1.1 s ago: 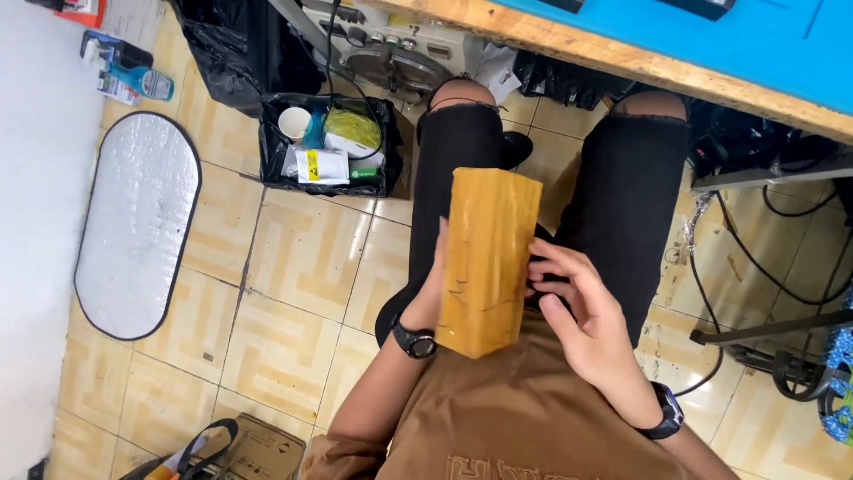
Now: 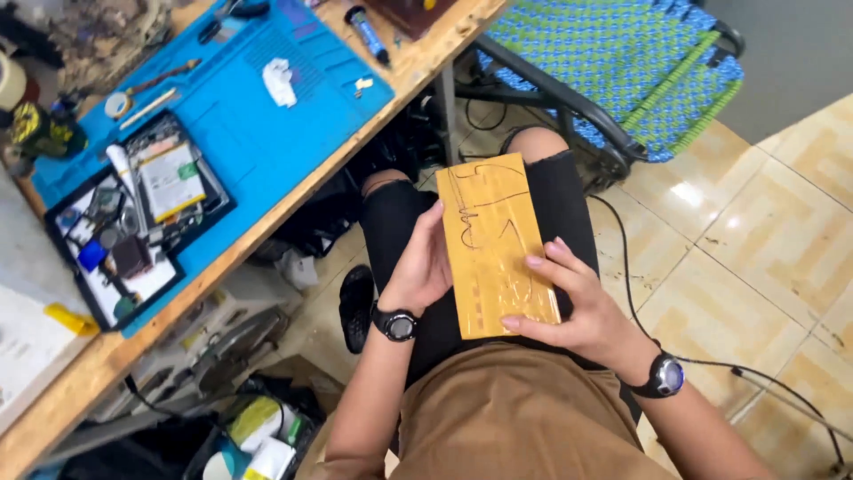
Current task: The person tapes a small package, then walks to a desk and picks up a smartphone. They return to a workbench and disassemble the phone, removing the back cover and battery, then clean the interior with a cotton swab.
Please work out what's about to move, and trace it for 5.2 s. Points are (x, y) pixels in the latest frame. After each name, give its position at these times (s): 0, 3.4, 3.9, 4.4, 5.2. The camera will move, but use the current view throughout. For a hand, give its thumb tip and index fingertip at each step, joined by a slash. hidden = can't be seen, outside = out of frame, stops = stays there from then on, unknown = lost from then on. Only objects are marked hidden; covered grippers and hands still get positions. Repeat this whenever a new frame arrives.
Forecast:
yellow taped package: (497, 247) outside stops
right hand: (524, 308)/(511, 316) outside outside outside unknown

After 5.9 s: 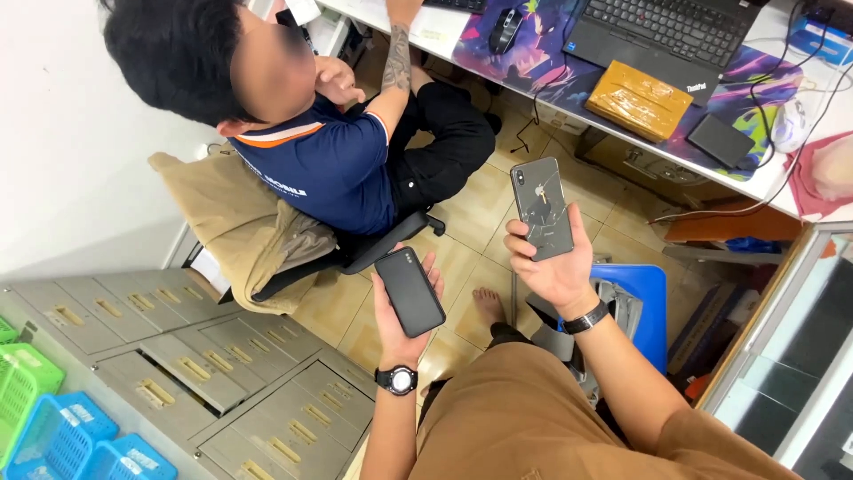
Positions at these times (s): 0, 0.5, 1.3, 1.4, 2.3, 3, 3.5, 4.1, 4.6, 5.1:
smartphone with cracked back: (541, 208) (530, 221) (434, 284) (429, 287) (423, 308) (387, 411) outside outside outside outside
white paper slip: hidden hidden hidden hidden (396, 37) (433, 143) (341, 475) outside outside outside
left hand: (372, 270)/(410, 248) (382, 270)/(405, 247) (415, 271)/(417, 250) (416, 270)/(419, 250) (402, 291)/(410, 284) (367, 402)/(374, 389) outside outside outside outside
right hand: (574, 203)/(530, 210) (562, 218)/(519, 226) (449, 302)/(442, 253) (450, 301)/(438, 258) (442, 309)/(439, 304) (450, 157)/(461, 114) unknown

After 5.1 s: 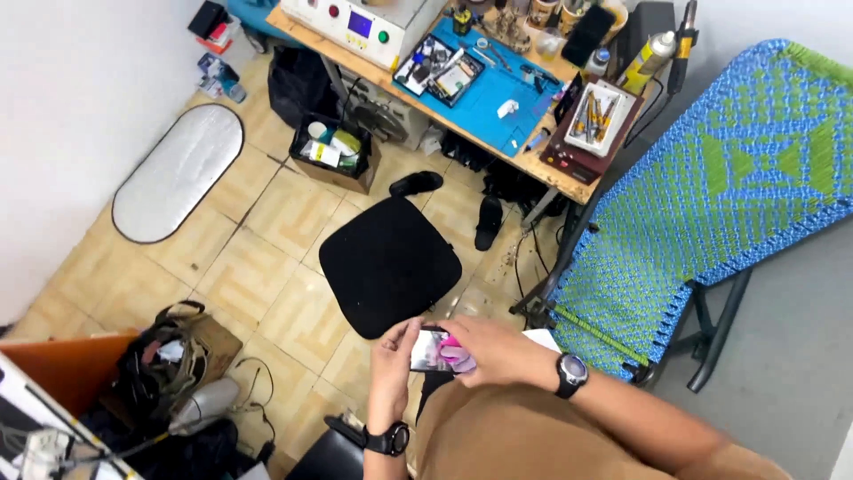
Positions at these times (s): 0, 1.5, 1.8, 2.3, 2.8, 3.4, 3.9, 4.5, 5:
smartphone with cracked back: (443, 351) (382, 74) (381, 93) (388, 116) (402, 112) (402, 114) stops
white paper slip: (540, 341) (371, 31) (370, 53) (380, 74) (398, 69) (399, 71) (394, 74) (387, 82) (388, 82)
black tray of small parts: (424, 64) (419, 37) (420, 48) (420, 52) (422, 48) (422, 48) (422, 59) (420, 71) (418, 80)
left hand: (418, 323)/(427, 320) (376, 93)/(383, 96) (376, 112)/(383, 114) (379, 130)/(386, 133) (394, 126)/(399, 128) (393, 127)/(398, 130) (390, 129)/(396, 133) stops
right hand: (459, 381)/(433, 327) (396, 60)/(403, 51) (406, 61)/(405, 63) (402, 71)/(403, 68) (454, 47)/(470, 50) (445, 61)/(475, 61) (419, 78)/(415, 90) (415, 83)/(419, 85) (414, 82)/(415, 84)

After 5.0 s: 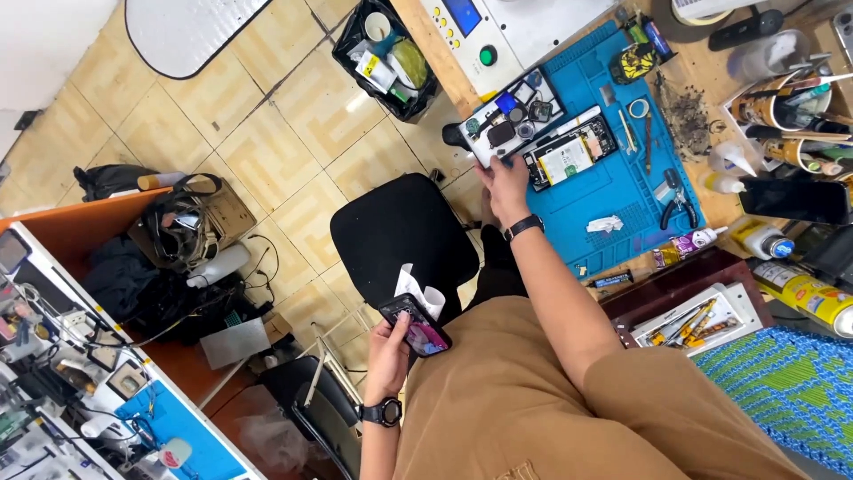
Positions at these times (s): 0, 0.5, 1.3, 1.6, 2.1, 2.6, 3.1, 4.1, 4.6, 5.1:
smartphone with cracked back: (414, 327) (373, 334) outside outside outside outside hidden hidden hidden hidden
white paper slip: (418, 291) (361, 300) outside outside outside outside hidden hidden hidden hidden
black tray of small parts: (512, 117) (478, 154) stops
black padded stool: (403, 240) (403, 240) (403, 240) (403, 240) (403, 240) (403, 240) (374, 271) (474, 236) hidden hidden
white and yellow phone battery: (565, 159) (565, 159) (565, 159) (565, 159) (565, 159) (565, 159) (565, 159) (532, 195) (530, 196) (533, 217)
left hand: (404, 315)/(413, 311) (370, 315)/(378, 320) outside outside outside (193, 476)/(208, 478) (304, 373)/(305, 355) (496, 257)/(495, 251) (460, 233)/(468, 224) (435, 242)/(438, 240)
right hand: (494, 156)/(496, 152) (435, 229)/(419, 229) (219, 479)/(224, 472) outside outside/(169, 479) (350, 306)/(359, 292) (458, 407)/(465, 391) (541, 203)/(550, 212) (527, 204)/(538, 211) (534, 226)/(539, 228)

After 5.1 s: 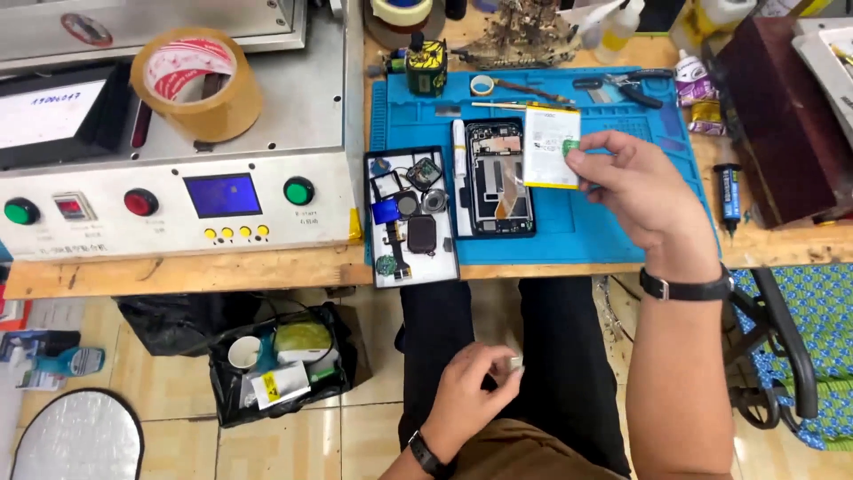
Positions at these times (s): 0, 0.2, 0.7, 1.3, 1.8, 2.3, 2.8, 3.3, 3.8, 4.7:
white and yellow phone battery: (552, 148) (578, 166) stops
phone inner frame with circuit board: (500, 179) (500, 179) (500, 179) (500, 165) (525, 111) (598, 125) (612, 181) (618, 196) (644, 210) (633, 198)
left hand: (518, 371)/(516, 361) (512, 252)/(501, 233) (500, 183)/(482, 168) (477, 163)/(465, 143) (501, 104)/(487, 82) (552, 130)/(514, 94) (667, 182)/(580, 127) (670, 200)/(594, 148) (598, 224)/(575, 171) unknown
right hand: (570, 155)/(577, 152) (599, 165)/(601, 168) (592, 172)/(599, 159) (576, 155)/(564, 155) (616, 73)/(565, 99) (625, 134)/(621, 107) (628, 239)/(634, 205) (629, 244)/(631, 264) (659, 260)/(648, 191) outside/(849, 107)

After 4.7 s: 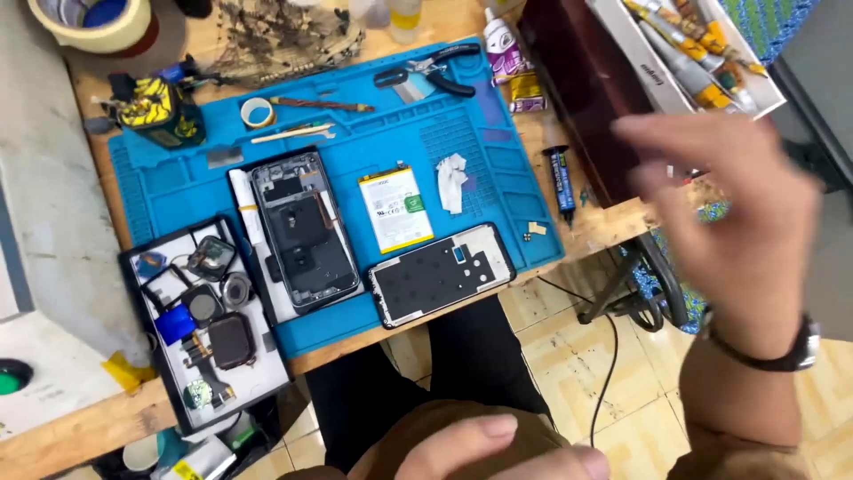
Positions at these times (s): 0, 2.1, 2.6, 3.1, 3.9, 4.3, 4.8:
phone inner frame with circuit board: (441, 275) (452, 322) (448, 293) (453, 295) (450, 307) (451, 307) hidden
small green-tipped screwdriver: hidden hidden hidden hidden (555, 273) (545, 269) (540, 263)

